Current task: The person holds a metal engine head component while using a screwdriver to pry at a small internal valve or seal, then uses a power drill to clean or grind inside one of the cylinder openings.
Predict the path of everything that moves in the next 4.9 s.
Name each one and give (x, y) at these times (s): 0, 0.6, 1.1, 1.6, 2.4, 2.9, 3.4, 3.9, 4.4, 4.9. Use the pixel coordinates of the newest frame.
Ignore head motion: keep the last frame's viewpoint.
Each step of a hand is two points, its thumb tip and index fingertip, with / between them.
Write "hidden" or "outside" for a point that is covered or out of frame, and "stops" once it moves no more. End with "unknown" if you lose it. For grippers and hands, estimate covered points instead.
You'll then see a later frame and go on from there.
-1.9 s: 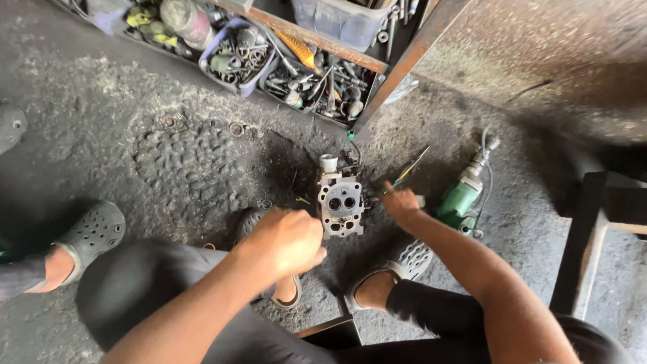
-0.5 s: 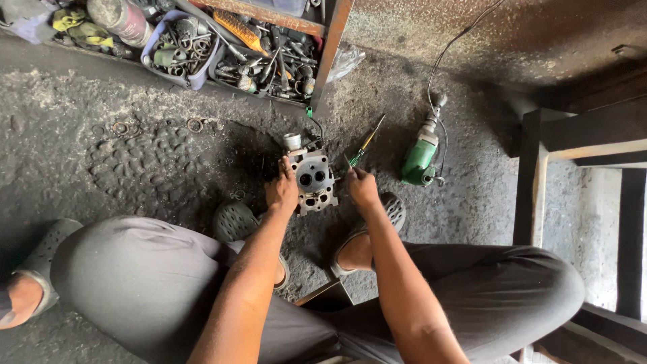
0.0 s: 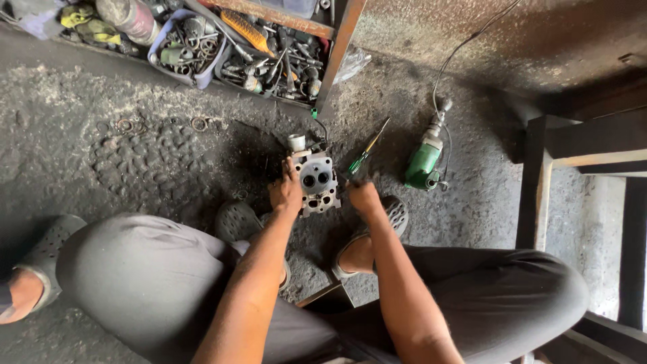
metal engine cylinder head: (316, 182) (322, 184) (321, 182) (319, 180) (316, 180) (318, 177) (320, 173) (321, 174) (322, 168) (320, 174)
flat metal scraper blade: (346, 178) (352, 181) (348, 176) (353, 180) (345, 172) (313, 192) (308, 181) (312, 173) (320, 164) (313, 172)
right hand: (347, 182)/(350, 181) (351, 177)/(357, 181) (353, 182)/(346, 183) (352, 180)/(348, 183) (345, 179)/(347, 181) (317, 217)/(315, 190) (308, 203)/(307, 183) (306, 188)/(306, 175) (311, 179)/(310, 168) (308, 180)/(307, 176)

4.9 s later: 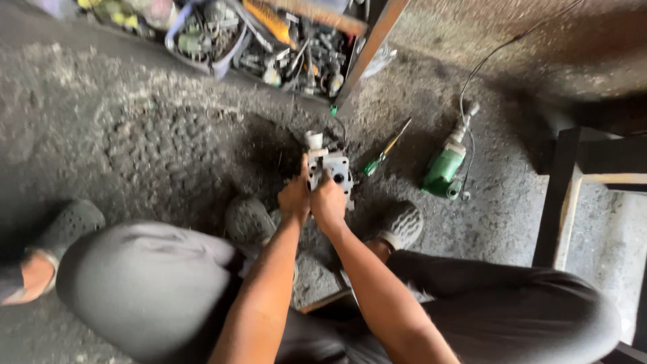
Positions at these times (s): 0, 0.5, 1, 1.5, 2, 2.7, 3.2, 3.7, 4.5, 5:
flat metal scraper blade: (326, 175) (331, 202) (328, 206) (328, 204) (327, 201) (333, 198) (342, 199) (328, 208) (331, 202) (330, 201)
right hand: (321, 184)/(319, 180) (330, 211)/(330, 204) (327, 212)/(326, 202) (322, 208)/(321, 202) (324, 208)/(323, 203) (328, 208)/(328, 204) (335, 204)/(335, 197) (325, 212)/(325, 204) (328, 207)/(328, 194) (330, 210)/(330, 202)

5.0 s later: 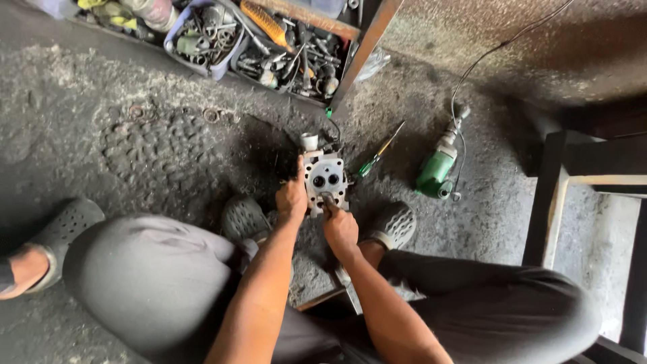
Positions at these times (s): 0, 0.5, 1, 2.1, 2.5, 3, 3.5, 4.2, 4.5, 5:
flat metal scraper blade: (327, 200) (330, 177) (315, 199) (321, 200) (322, 194) (325, 194) (321, 197) (321, 197) stops
left hand: (301, 189)/(299, 158) (296, 186)/(300, 157) (298, 185)/(300, 156) (299, 188)/(299, 158) (299, 186)/(298, 157) (299, 189)/(300, 161) (297, 191)/(298, 162) (302, 188)/(298, 173) (300, 187)/(298, 161) (299, 190)/(298, 160)
right hand: (326, 209)/(326, 201) (327, 183)/(328, 175) (314, 203)/(313, 194) (318, 202)/(323, 199) (320, 197)/(327, 192) (323, 200)/(327, 196) (321, 201)/(325, 199) (321, 199)/(325, 194) (321, 202)/(328, 202) (321, 198)/(326, 194)

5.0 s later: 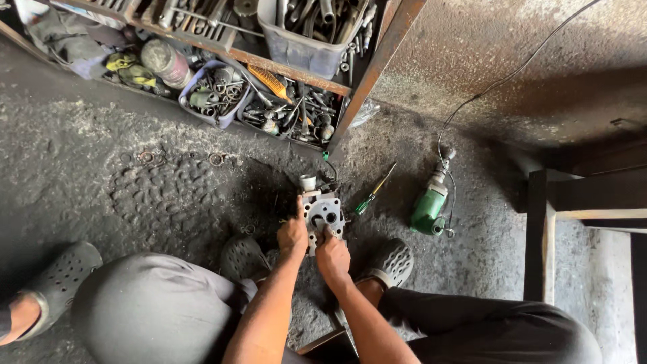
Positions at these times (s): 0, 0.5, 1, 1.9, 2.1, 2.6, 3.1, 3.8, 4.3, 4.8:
flat metal scraper blade: (321, 226) (320, 224) (325, 224) (317, 224) (315, 223) (316, 223) (316, 222) (380, 215) stops
left hand: (298, 225)/(296, 196) (298, 225)/(295, 196) (296, 226)/(296, 196) (295, 225)/(295, 194) (293, 219)/(296, 194) (292, 220)/(297, 194) (293, 218)/(296, 194) (300, 224)/(295, 194) (300, 208)/(289, 200) (294, 218)/(291, 192)
right hand: (320, 232)/(325, 228) (320, 234)/(324, 222) (327, 227)/(336, 230) (317, 229)/(314, 237) (314, 225)/(310, 238) (313, 231)/(311, 240) (313, 223)/(308, 229) (371, 216)/(378, 217) (360, 209)/(359, 198) (372, 199)/(369, 213)

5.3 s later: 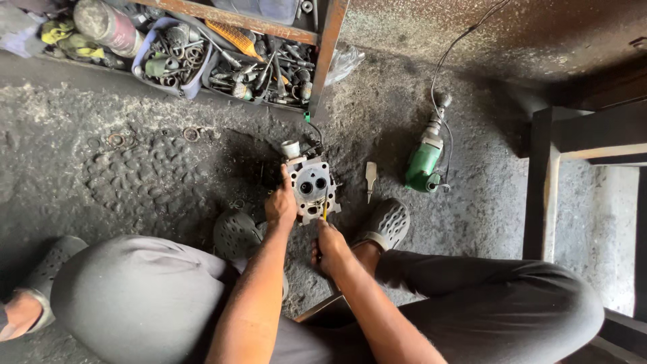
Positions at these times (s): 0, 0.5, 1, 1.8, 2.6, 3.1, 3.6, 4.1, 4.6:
green and yellow screwdriver: (325, 215) (323, 213) (330, 206) (334, 204) (339, 207) (330, 210) (324, 216) (319, 216) (320, 207)
right hand: (321, 218)/(315, 224) (318, 221)/(316, 226) (334, 224)/(335, 211) (343, 210)/(347, 213) (353, 216)/(354, 214) (335, 227)/(337, 227) (327, 231)/(331, 227) (324, 228)/(321, 216) (330, 224)/(324, 213)

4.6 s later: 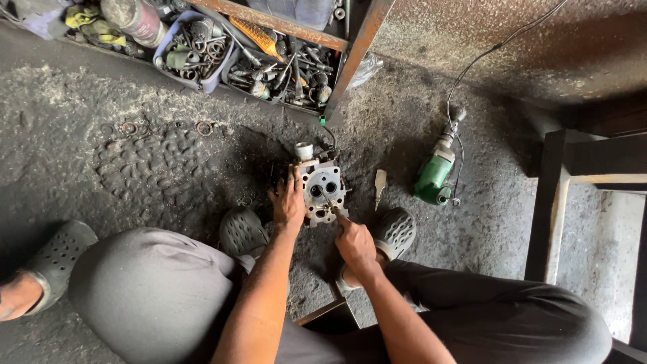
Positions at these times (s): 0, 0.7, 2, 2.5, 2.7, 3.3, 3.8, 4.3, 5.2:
green and yellow screwdriver: (334, 208) (336, 209) (332, 205) (332, 199) (331, 201) (320, 206) (328, 208) (326, 212) (308, 214)
left hand: (299, 196)/(294, 167) (309, 212)/(290, 170) (319, 207)/(300, 194) (322, 210)/(297, 192) (320, 210)/(297, 193) (317, 207)/(300, 192) (321, 206)/(301, 188) (300, 151)/(290, 158) (307, 147)/(281, 156)
right hand: (342, 225)/(336, 215) (341, 223)/(341, 213) (338, 217)/(337, 208) (343, 212)/(338, 201) (343, 216)/(336, 203) (322, 217)/(326, 216) (334, 219)/(332, 209) (332, 226)/(328, 216) (304, 226)/(307, 213)

